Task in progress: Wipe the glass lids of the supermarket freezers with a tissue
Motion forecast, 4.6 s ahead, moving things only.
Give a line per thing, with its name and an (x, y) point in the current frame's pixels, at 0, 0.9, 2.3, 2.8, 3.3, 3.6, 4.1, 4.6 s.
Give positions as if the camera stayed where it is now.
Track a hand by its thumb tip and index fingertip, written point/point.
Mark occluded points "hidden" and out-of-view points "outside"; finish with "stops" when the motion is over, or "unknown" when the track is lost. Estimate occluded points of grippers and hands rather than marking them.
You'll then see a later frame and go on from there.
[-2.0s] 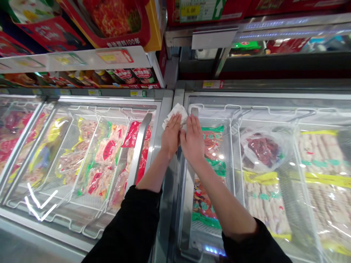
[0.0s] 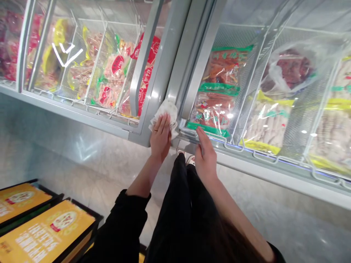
white tissue: (166, 117) (212, 143) (219, 123) (213, 128) (220, 127) (219, 134) (217, 128) (231, 120)
left hand: (168, 131)/(171, 118) (211, 140)/(212, 134) (177, 115)/(185, 102) (176, 115)/(185, 103) (178, 114)/(185, 102) (176, 115)/(184, 102) (176, 115)/(183, 100) (211, 112)/(228, 90)
right hand: (199, 146)/(195, 128) (216, 145)/(219, 128) (206, 134)/(211, 119) (196, 141)/(204, 126) (204, 138)/(213, 122) (209, 146)/(212, 129) (212, 141)/(213, 124) (222, 132)/(225, 116)

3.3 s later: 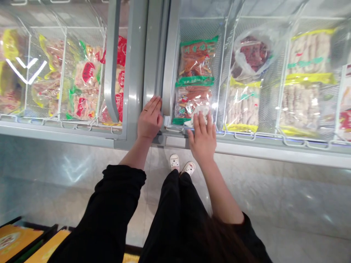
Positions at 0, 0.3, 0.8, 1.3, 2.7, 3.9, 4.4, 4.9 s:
white tissue: (201, 117) (201, 124) (199, 119) (210, 109) (211, 87) (201, 61) (214, 50) (224, 51)
left hand: (160, 113)/(164, 99) (158, 114)/(164, 100) (158, 113)/(162, 98) (190, 105)/(200, 81) (190, 106)/(194, 85) (191, 108)/(193, 93) (191, 108)/(194, 90) (191, 108)/(195, 88)
right hand: (189, 131)/(194, 114) (195, 137)/(194, 121) (197, 132)/(195, 116) (204, 122)/(204, 106) (207, 102)/(209, 83) (192, 74)/(192, 62) (202, 64)/(206, 49) (209, 67)/(216, 47)

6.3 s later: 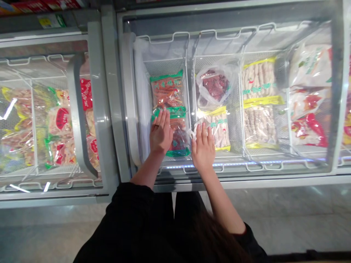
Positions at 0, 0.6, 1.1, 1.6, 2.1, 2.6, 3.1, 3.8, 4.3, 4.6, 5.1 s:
white tissue: (201, 127) (202, 125) (196, 114) (187, 95) (173, 88) (165, 80) (163, 71) (154, 71) (162, 62) (178, 67) (181, 62)
left hand: (167, 129)/(169, 110) (166, 128)/(169, 111) (167, 127)/(168, 110) (168, 128)/(168, 110) (168, 129)/(170, 113) (169, 130)/(171, 117) (169, 130)/(170, 115) (168, 129)/(168, 111) (168, 128)/(167, 110) (166, 128)/(168, 109) (164, 93)/(165, 76)
right hand: (192, 139)/(198, 123) (192, 138)/(199, 123) (186, 125)/(191, 110) (179, 108)/(182, 94) (168, 101)/(168, 86) (161, 93)/(160, 79) (162, 85)/(157, 71) (157, 85)/(150, 71) (162, 74)/(156, 60) (177, 78)/(172, 64) (179, 74)/(173, 61)

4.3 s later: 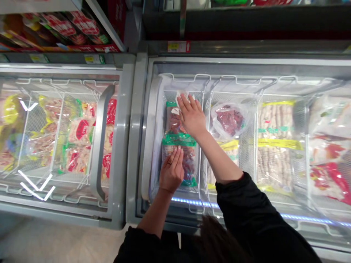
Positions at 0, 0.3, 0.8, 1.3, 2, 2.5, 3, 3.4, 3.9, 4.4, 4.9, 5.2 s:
white tissue: (184, 102) (198, 109) (201, 105) (198, 99) (175, 85) (168, 91) (167, 79) (178, 67) (173, 64) (177, 63) (205, 67) (193, 73)
left hand: (180, 164)/(182, 150) (178, 164)/(183, 149) (181, 130)/(184, 116) (181, 131)/(184, 116) (181, 133)/(183, 119) (182, 133)/(183, 123) (181, 134)/(183, 117) (181, 133)/(183, 119) (181, 133)/(183, 116) (181, 133)/(182, 114) (187, 100)/(184, 85) (187, 99)/(184, 86)
right hand: (182, 113)/(178, 99) (195, 119)/(192, 105) (198, 115)/(194, 102) (195, 107)/(191, 95) (174, 95)/(170, 84) (168, 100)/(161, 92) (169, 91)/(164, 82) (177, 80)/(174, 69) (172, 76)/(169, 67) (179, 76)/(174, 65) (200, 79)/(199, 68) (194, 83)/(190, 72)

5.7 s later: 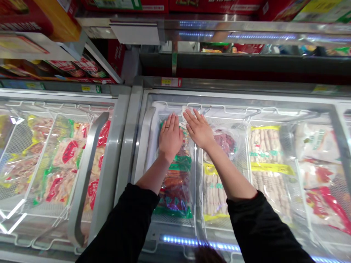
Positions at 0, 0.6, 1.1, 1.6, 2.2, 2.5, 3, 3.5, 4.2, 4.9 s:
white tissue: (189, 115) (198, 103) (197, 105) (195, 113) (204, 129) (191, 138) (196, 143) (197, 151) (204, 187) (194, 203)
left hand: (179, 129)/(178, 115) (179, 128)/(178, 115) (179, 128)/(178, 115) (179, 129)/(178, 115) (180, 128)/(180, 115) (181, 127)/(181, 114) (184, 128)/(180, 114) (187, 130)/(181, 113) (183, 182)/(187, 164) (181, 181)/(188, 164)
right hand: (188, 123)/(184, 112) (197, 114)/(195, 102) (199, 115)/(195, 102) (197, 127)/(192, 111) (200, 140)/(200, 125) (192, 150)/(191, 134) (196, 154)/(196, 138) (193, 163)/(195, 146) (198, 197)/(202, 182) (198, 215)/(194, 197)

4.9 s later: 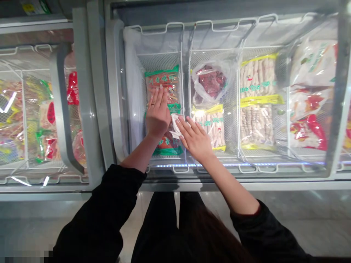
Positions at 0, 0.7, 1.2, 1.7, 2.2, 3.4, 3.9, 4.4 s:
white tissue: (178, 126) (191, 138) (188, 154) (184, 166) (181, 171) (222, 154) (222, 147) (225, 135)
left hand: (164, 108)/(169, 88) (164, 108)/(170, 86) (165, 106)/(169, 88) (165, 146)/(173, 132) (165, 162)/(169, 148) (185, 163)/(188, 147) (194, 161)/(196, 145) (192, 160)/(197, 146)
right hand: (182, 136)/(177, 120) (189, 149)/(186, 133) (186, 165)/(183, 150) (184, 174)/(179, 161) (184, 180)/(177, 167) (212, 165)/(215, 150) (214, 159)/(216, 144) (216, 147)/(218, 130)

